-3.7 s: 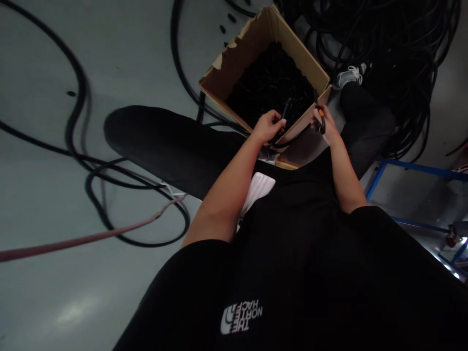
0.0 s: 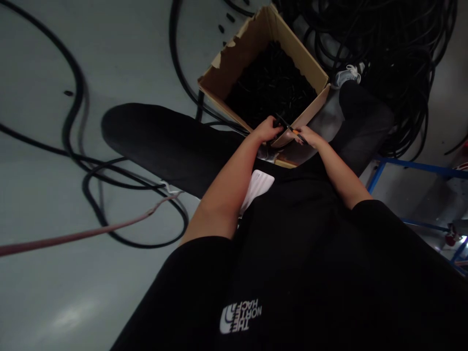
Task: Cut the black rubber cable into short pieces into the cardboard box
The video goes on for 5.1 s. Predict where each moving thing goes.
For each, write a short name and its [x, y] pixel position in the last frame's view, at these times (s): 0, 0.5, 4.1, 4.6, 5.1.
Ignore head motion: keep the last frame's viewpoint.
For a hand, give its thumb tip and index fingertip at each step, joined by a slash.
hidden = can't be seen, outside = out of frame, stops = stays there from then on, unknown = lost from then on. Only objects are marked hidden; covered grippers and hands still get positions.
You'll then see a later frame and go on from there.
black scissors with orange trim: [290, 130] [300, 126] [283, 135] [288, 130] [290, 129]
long black rubber cable: [277, 123] [289, 129] [265, 116] [266, 122] [273, 125]
left hand: [283, 129]/[278, 123] [296, 133]/[291, 133] [267, 108]/[268, 119] [269, 122]/[267, 122] [275, 128]/[270, 126]
right hand: [277, 132]/[293, 136] [287, 115]/[295, 126] [272, 145]/[281, 147] [277, 133]/[283, 137] [277, 128]/[286, 130]

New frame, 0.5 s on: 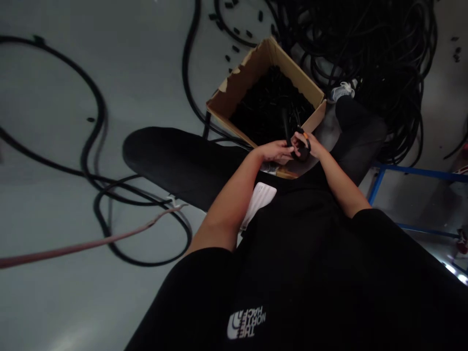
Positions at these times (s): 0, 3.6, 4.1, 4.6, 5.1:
black scissors with orange trim: [299, 138] [283, 147] [287, 142] stops
long black rubber cable: [288, 141] [266, 131] [267, 136] [274, 138] [271, 138]
left hand: [296, 145]/[291, 145] [267, 123]/[268, 133] [270, 135]/[268, 136] [275, 141]/[271, 140] [271, 140]/[273, 138]
right hand: [286, 129]/[294, 138] [273, 157]/[282, 158] [278, 145]/[284, 149] [277, 141]/[286, 142] unknown

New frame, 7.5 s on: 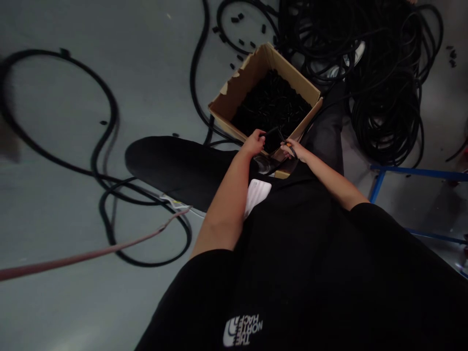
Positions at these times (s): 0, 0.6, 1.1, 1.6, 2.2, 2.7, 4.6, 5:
long black rubber cable: [265, 136] [273, 142] [270, 140] [272, 143] [269, 140] [274, 146] stops
left hand: [263, 138]/[267, 135] [272, 144]/[275, 143] [270, 141]/[273, 140] [271, 144]/[274, 144] [274, 141]/[268, 138] [279, 147]/[273, 144] [281, 147]/[276, 145] [278, 143]/[274, 146]

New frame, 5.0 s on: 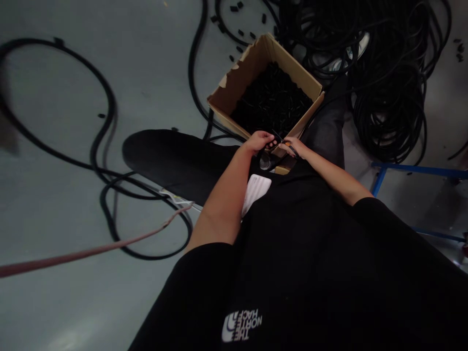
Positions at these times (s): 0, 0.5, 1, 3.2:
black scissors with orange trim: [285, 143] [288, 137] [300, 135] [280, 138]
right hand: [277, 146]/[281, 147] [275, 141]/[282, 139] [293, 128]/[295, 125] [278, 145]/[279, 142]

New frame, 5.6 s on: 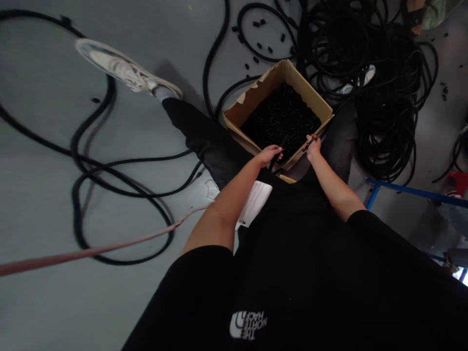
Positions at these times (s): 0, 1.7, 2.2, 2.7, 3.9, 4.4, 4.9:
black scissors with orange trim: [310, 141] [292, 152] [299, 151] [298, 151] [294, 150] [291, 151] [290, 152]
right hand: [302, 133]/[306, 132] [288, 159]/[288, 152] [293, 157]/[294, 153] [292, 157]/[292, 152] [288, 155]/[288, 151] [288, 156]/[290, 158] unknown

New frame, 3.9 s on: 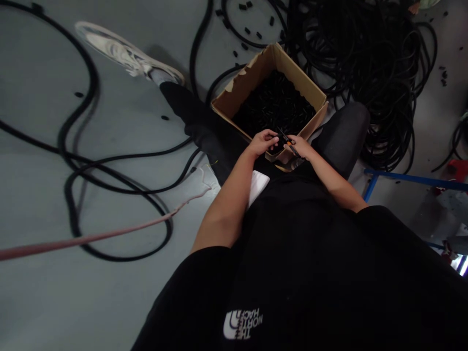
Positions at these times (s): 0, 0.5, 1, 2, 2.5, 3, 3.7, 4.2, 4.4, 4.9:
long black rubber cable: [277, 140] [274, 141] [273, 144] [268, 138] [263, 135] [270, 139] stops
left hand: [283, 140]/[275, 138] [279, 136]/[273, 142] [281, 139]/[276, 145] [281, 131]/[275, 136] [273, 132]/[268, 132] [279, 140]/[275, 138] [281, 141]/[274, 138] [280, 137]/[272, 138] [278, 132]/[270, 138] [279, 132]/[272, 140]

